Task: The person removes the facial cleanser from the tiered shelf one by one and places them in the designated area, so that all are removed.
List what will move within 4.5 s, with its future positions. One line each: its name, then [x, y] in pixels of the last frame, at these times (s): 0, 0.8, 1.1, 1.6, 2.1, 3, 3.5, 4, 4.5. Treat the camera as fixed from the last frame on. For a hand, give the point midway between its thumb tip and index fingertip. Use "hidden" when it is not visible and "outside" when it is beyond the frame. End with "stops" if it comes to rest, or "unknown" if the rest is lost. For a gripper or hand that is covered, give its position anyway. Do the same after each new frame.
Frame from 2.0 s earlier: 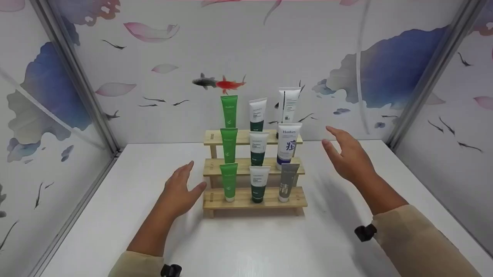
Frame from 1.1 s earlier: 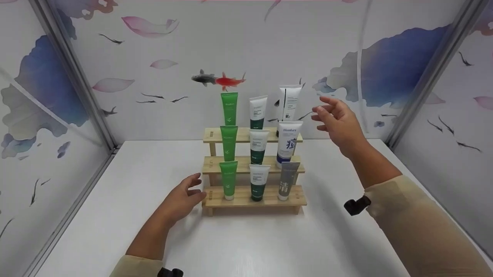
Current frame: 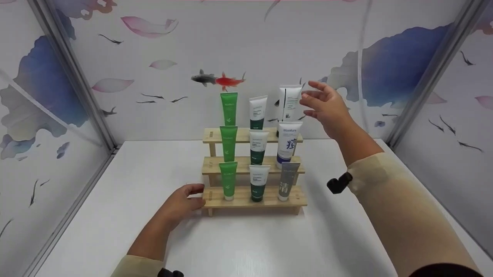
white tube with green stripes and dark green cap: [288, 109] [288, 109] [291, 108] [312, 112] [323, 126] [323, 160] [320, 170] [318, 173] [316, 173]
right hand: [308, 91] [297, 92] [302, 93] [324, 93] [334, 107] [330, 140] [327, 151] [324, 155] [323, 156]

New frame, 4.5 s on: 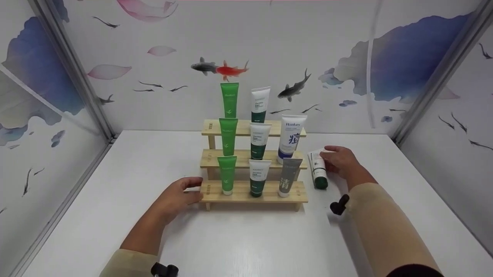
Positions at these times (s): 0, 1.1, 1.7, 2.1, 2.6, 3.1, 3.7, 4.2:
right hand: [326, 151] [332, 150] [331, 143] [330, 135] [325, 118] [309, 101] [287, 91] [277, 90]

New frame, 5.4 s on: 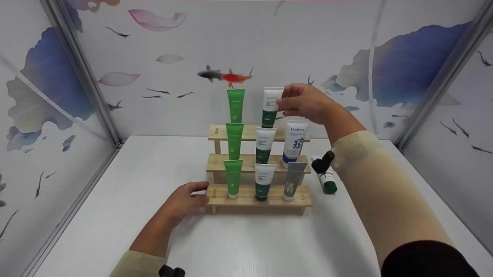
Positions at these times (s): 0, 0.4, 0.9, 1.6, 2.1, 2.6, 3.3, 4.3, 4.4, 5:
half white, half dark green tube: [270, 108] [288, 103] [317, 107] [348, 131] [356, 154] [353, 170] [345, 172] [344, 176] stops
right hand: [280, 101] [298, 94] [327, 99] [357, 121] [363, 144] [360, 157] [351, 160] [353, 166] [354, 166] [353, 159]

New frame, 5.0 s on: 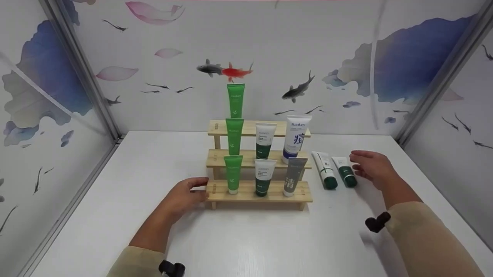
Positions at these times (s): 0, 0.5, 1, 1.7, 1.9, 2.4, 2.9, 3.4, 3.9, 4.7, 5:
bright green tube with white cap: [236, 102] [236, 102] [236, 102] [236, 102] [236, 102] [236, 102] [236, 102] [236, 103] [238, 101] [263, 80] [292, 91]
right hand: [353, 155] [340, 145] [326, 136] [293, 120] [281, 113] [259, 95] [250, 85] [244, 93] [247, 89] [281, 67] [310, 75]

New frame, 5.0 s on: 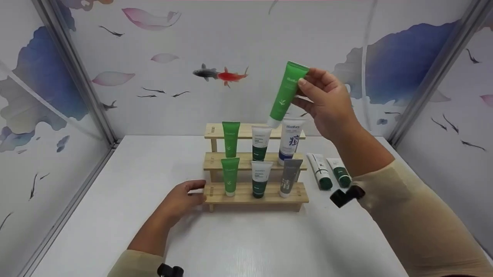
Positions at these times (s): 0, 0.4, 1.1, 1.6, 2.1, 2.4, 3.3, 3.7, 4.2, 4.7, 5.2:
bright green tube with white cap: [287, 94] [324, 118] [357, 145] [366, 160] [362, 167] [361, 168] [356, 173] stops
right hand: [304, 79] [339, 103] [370, 133] [375, 148] [371, 154] [370, 154] [364, 161] [366, 161] [370, 163] [365, 157] [348, 152]

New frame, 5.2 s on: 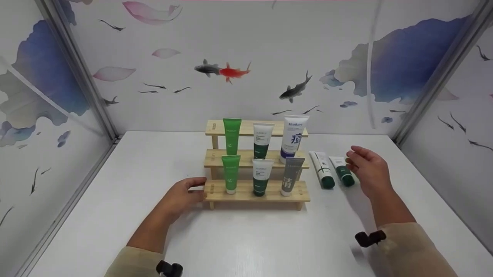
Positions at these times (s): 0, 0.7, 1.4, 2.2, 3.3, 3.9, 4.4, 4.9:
white tube with blue print and blue cap: [292, 137] [292, 137] [292, 137] [292, 137] [333, 140] [372, 149] [391, 159] hidden
right hand: [352, 150] [326, 141] [307, 136] [298, 136] [337, 138] [375, 146] [394, 155] unknown

